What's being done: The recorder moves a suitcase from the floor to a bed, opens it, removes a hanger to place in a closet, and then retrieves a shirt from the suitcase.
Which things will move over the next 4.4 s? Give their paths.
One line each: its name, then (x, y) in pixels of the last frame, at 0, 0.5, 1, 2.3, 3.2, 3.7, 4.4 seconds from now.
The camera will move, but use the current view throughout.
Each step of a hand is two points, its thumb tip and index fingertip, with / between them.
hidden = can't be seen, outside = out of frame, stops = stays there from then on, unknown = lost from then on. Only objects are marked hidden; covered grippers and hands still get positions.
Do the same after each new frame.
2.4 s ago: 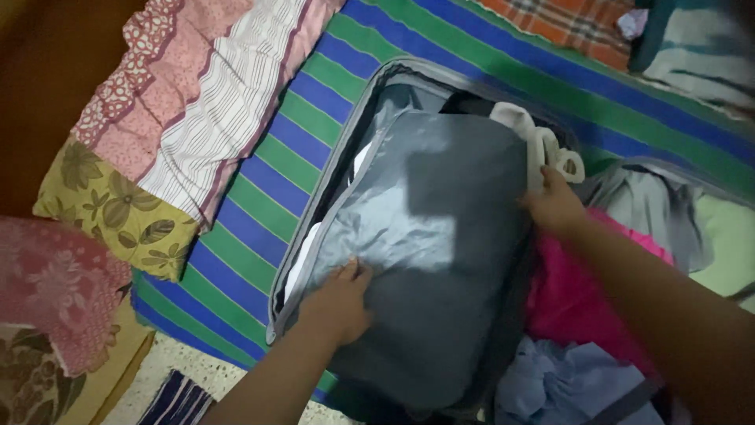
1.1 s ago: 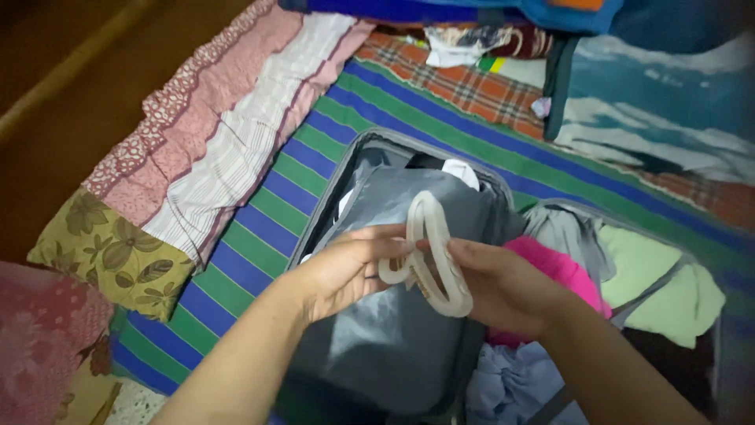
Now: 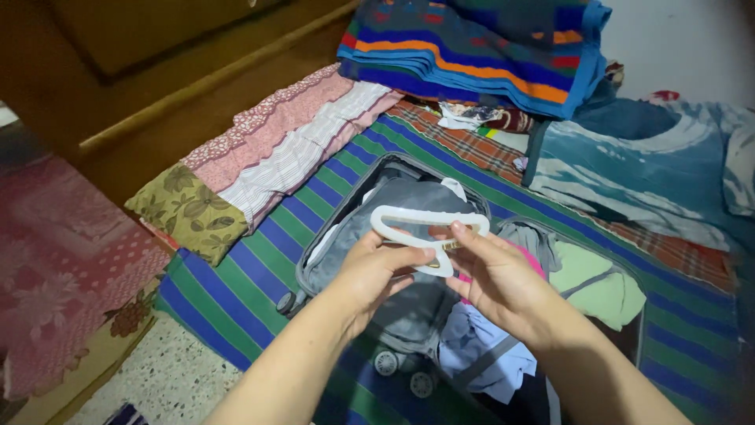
white plastic claw clip: (429, 234) (385, 264) (317, 275) outside outside hidden hidden
left hand: (429, 254)/(419, 237) (374, 267)/(374, 268) (285, 273)/(286, 277) outside outside unknown
right hand: (461, 226)/(437, 231) (407, 268)/(390, 260) (337, 276)/(327, 267) outside outside unknown

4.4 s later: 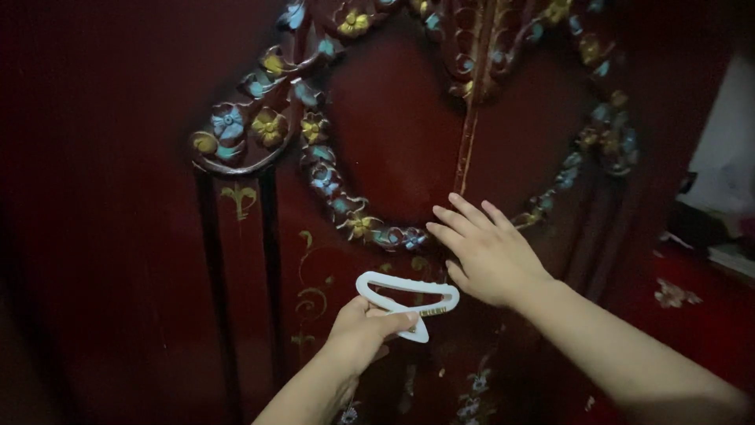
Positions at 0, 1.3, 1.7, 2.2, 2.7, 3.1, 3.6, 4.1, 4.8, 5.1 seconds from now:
white plastic claw clip: (408, 300) (405, 272) (408, 265) (411, 265) (411, 255) (424, 273) (435, 285) (411, 247) (412, 252) (404, 251)
dark red carved wardrobe door with edge strip: (554, 218) (541, 218) (522, 220) (510, 217) (496, 206) (494, 202) (509, 213) (541, 219) (576, 249) (575, 243)
left hand: (412, 315)/(400, 311) (407, 285)/(396, 281) (413, 283)/(407, 267) (416, 283)/(409, 266) (417, 270)/(406, 256) (423, 289)/(415, 268) (433, 304)/(428, 287) (410, 257)/(405, 256) stops
right hand: (450, 262)/(428, 220) (432, 227)/(441, 209) (423, 238)/(411, 209) (416, 228)/(409, 205) (404, 216)/(409, 202) (402, 216)/(415, 212) (421, 237)/(440, 225) (467, 275)/(503, 265) (493, 355)/(495, 356) (495, 371)/(503, 371)

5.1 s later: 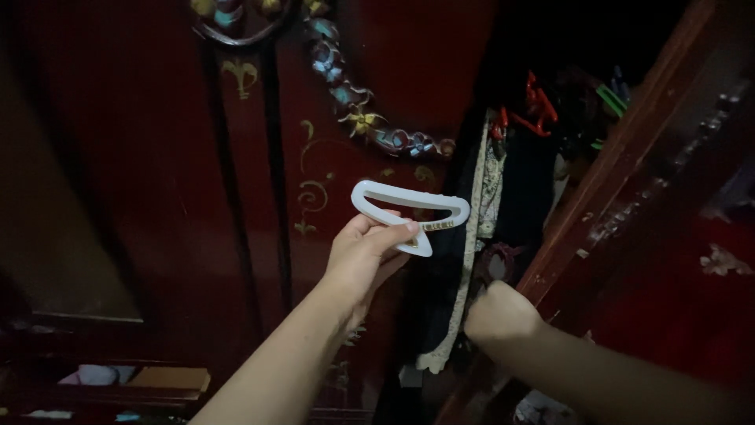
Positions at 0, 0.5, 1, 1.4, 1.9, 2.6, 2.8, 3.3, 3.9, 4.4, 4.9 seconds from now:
white plastic claw clip: (410, 211) (411, 210) (428, 208) (381, 157) (437, 157) outside outside (378, 52) (395, 51) (400, 18) (445, 18)
dark red carved wardrobe door with edge strip: (631, 207) (639, 204) (580, 358) stops
left hand: (412, 224)/(407, 220) (411, 228)/(403, 223) (423, 225)/(418, 216) (356, 178)/(361, 150) (370, 157)/(397, 152) outside outside (353, 52)/(319, 46) (367, 69)/(360, 67) (385, 29)/(376, 25) (379, 42)/(357, 20)
right hand: (502, 338)/(512, 340) (546, 375)/(542, 351) (509, 271)/(540, 259) (467, 168)/(431, 156) (536, 160)/(497, 145) outside outside (424, 41)/(419, 64) (417, 49)/(427, 64) (405, 26)/outside (461, 19)/outside

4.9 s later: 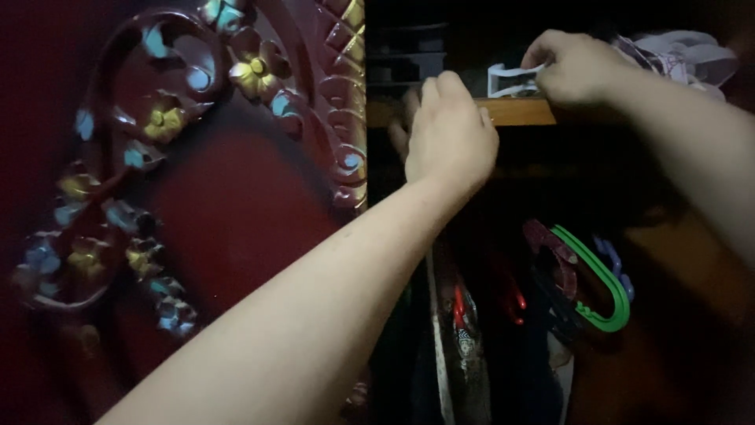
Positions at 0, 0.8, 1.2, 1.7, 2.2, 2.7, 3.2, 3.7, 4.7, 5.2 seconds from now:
white plastic claw clip: (516, 80) hidden hidden hidden hidden hidden hidden hidden outside outside
dark red carved wardrobe door: (195, 289) (195, 289) (195, 289) (195, 289) outside outside hidden hidden outside outside
left hand: (480, 106)/(453, 88) (506, 211)/(500, 149) (427, 367)/(393, 302) outside/(280, 420) (369, 422)/(240, 384) unknown
right hand: (536, 78)/(529, 62) (518, 193)/(527, 152) (425, 333)/(422, 287) (372, 313)/(378, 305) outside/(344, 384) outside outside (452, 411)/(461, 330) outside outside

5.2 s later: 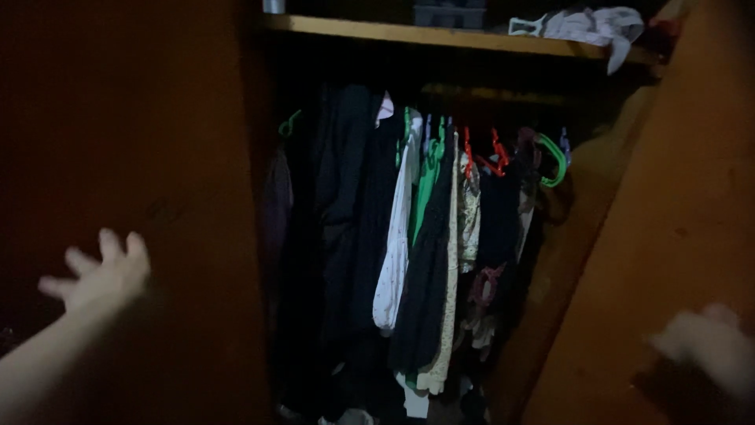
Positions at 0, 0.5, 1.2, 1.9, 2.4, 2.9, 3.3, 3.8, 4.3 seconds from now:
dark red carved wardrobe door: (130, 218) (101, 238) stops
left hand: (148, 303)/(125, 248) (367, 221)/(349, 167) (385, 211)/(368, 158) (364, 190)/(348, 134) (342, 227)/(324, 175) (316, 253)/(287, 201) (175, 347)/(103, 292) outside unknown
right hand: (648, 317)/(677, 296) (433, 210)/(448, 174) (424, 200)/(442, 162) (421, 185)/(440, 147) (411, 213)/(430, 178) (351, 241)/(366, 198) (225, 307)/(228, 251) outside unknown

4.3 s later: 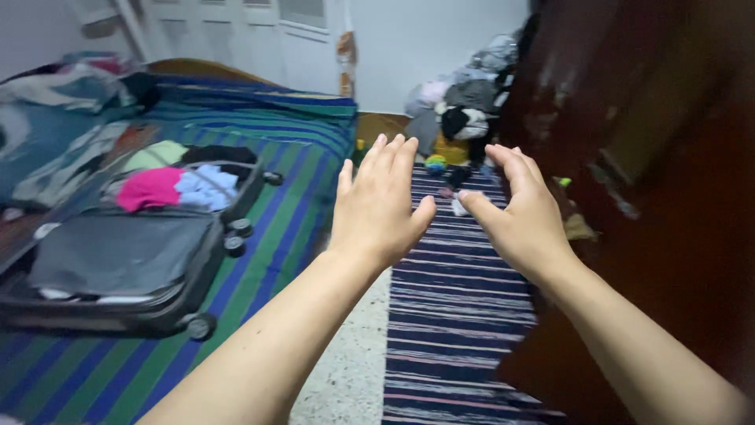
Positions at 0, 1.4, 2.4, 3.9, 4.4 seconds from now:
grey fabric suitcase divider flap: (118, 251) (118, 251) (118, 251) (50, 257) (85, 210)
left hand: (428, 201)/(409, 141) (47, 254)/outside (29, 258)/outside (61, 263)/(50, 266) (63, 199)/(77, 209)
right hand: (465, 196)/(491, 149) (82, 229)/(81, 202) (52, 223)/(28, 208) (37, 278)/(35, 263) (72, 195)/(89, 195)

